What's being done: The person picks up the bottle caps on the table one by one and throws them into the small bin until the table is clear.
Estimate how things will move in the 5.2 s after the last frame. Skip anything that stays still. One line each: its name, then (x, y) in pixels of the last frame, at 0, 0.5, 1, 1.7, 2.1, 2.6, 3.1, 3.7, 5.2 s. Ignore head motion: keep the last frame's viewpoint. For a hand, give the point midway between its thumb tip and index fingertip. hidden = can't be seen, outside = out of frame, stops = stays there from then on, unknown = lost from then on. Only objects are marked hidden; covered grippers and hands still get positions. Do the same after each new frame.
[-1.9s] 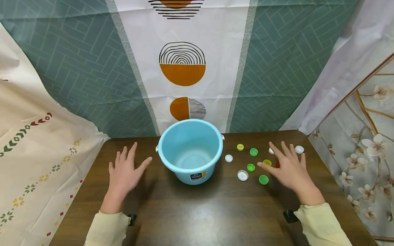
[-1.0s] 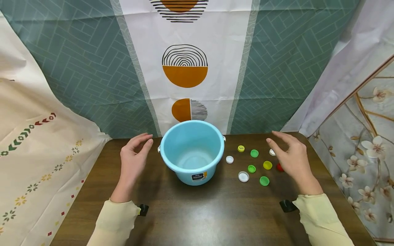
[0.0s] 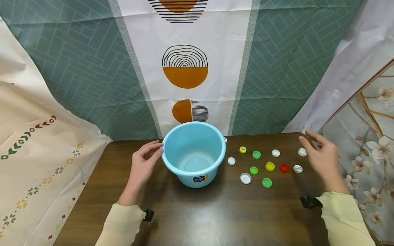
plain white bottle cap: (302, 152) (302, 152) (302, 152) (303, 151) (302, 152) (300, 152) (300, 154) (295, 140) (220, 123)
right hand: (303, 134) (310, 145) (306, 151) (302, 148) (299, 149) (299, 153) (299, 156) (295, 142) (218, 125)

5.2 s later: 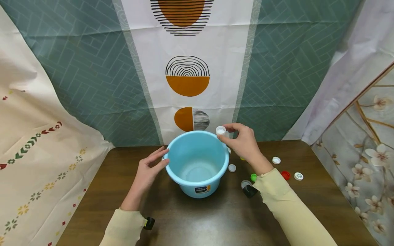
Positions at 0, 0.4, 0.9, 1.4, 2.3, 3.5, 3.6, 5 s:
plain white bottle cap: (220, 130) (205, 133) (195, 133) (193, 136) (206, 165) stops
right hand: (219, 132) (203, 134) (192, 135) (191, 137) (196, 134) (265, 130) (272, 133) (299, 177)

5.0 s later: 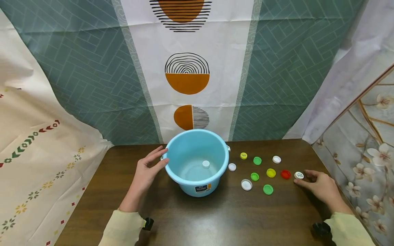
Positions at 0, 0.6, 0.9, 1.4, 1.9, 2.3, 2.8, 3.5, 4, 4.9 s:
white bottle cap with printed logo: (299, 176) (298, 176) (298, 175) (298, 172) (293, 158) (276, 143) (255, 133) (227, 130) (208, 133) (190, 135)
right hand: (299, 176) (297, 178) (297, 177) (297, 175) (292, 159) (274, 145) (253, 134) (223, 131) (204, 135) (187, 138)

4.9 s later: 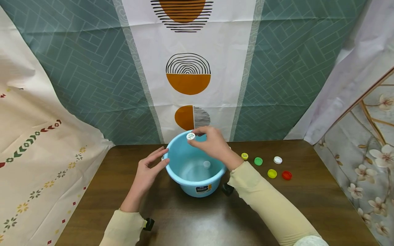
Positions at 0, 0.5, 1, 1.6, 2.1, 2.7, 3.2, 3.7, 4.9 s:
white bottle cap with printed logo: (191, 136) (188, 137) (187, 138) (189, 167) stops
right hand: (188, 138) (185, 139) (184, 140) (185, 139) (191, 136) (218, 125) (246, 127) (273, 137) (284, 172)

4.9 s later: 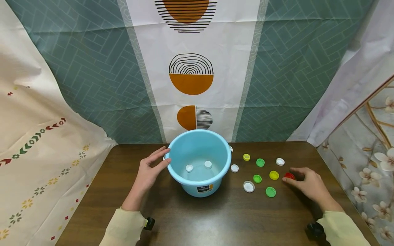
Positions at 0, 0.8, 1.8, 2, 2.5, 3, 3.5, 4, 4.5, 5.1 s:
red bottle cap: (289, 176) (289, 177) (289, 168) (285, 161) (269, 146) (254, 138) (242, 134) (228, 132) (214, 132) (201, 135)
right hand: (286, 174) (286, 178) (287, 170) (283, 163) (267, 147) (251, 140) (239, 136) (225, 133) (211, 134) (198, 136)

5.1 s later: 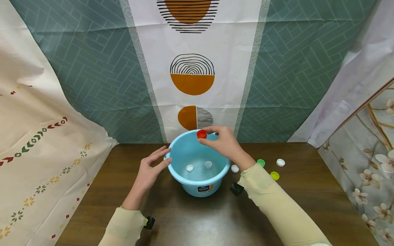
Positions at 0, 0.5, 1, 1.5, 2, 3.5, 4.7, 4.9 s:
red bottle cap: (202, 135) (196, 136) (195, 145) (214, 167) stops
right hand: (198, 136) (192, 138) (191, 137) (194, 136) (196, 134) (261, 124) (285, 141) (285, 144)

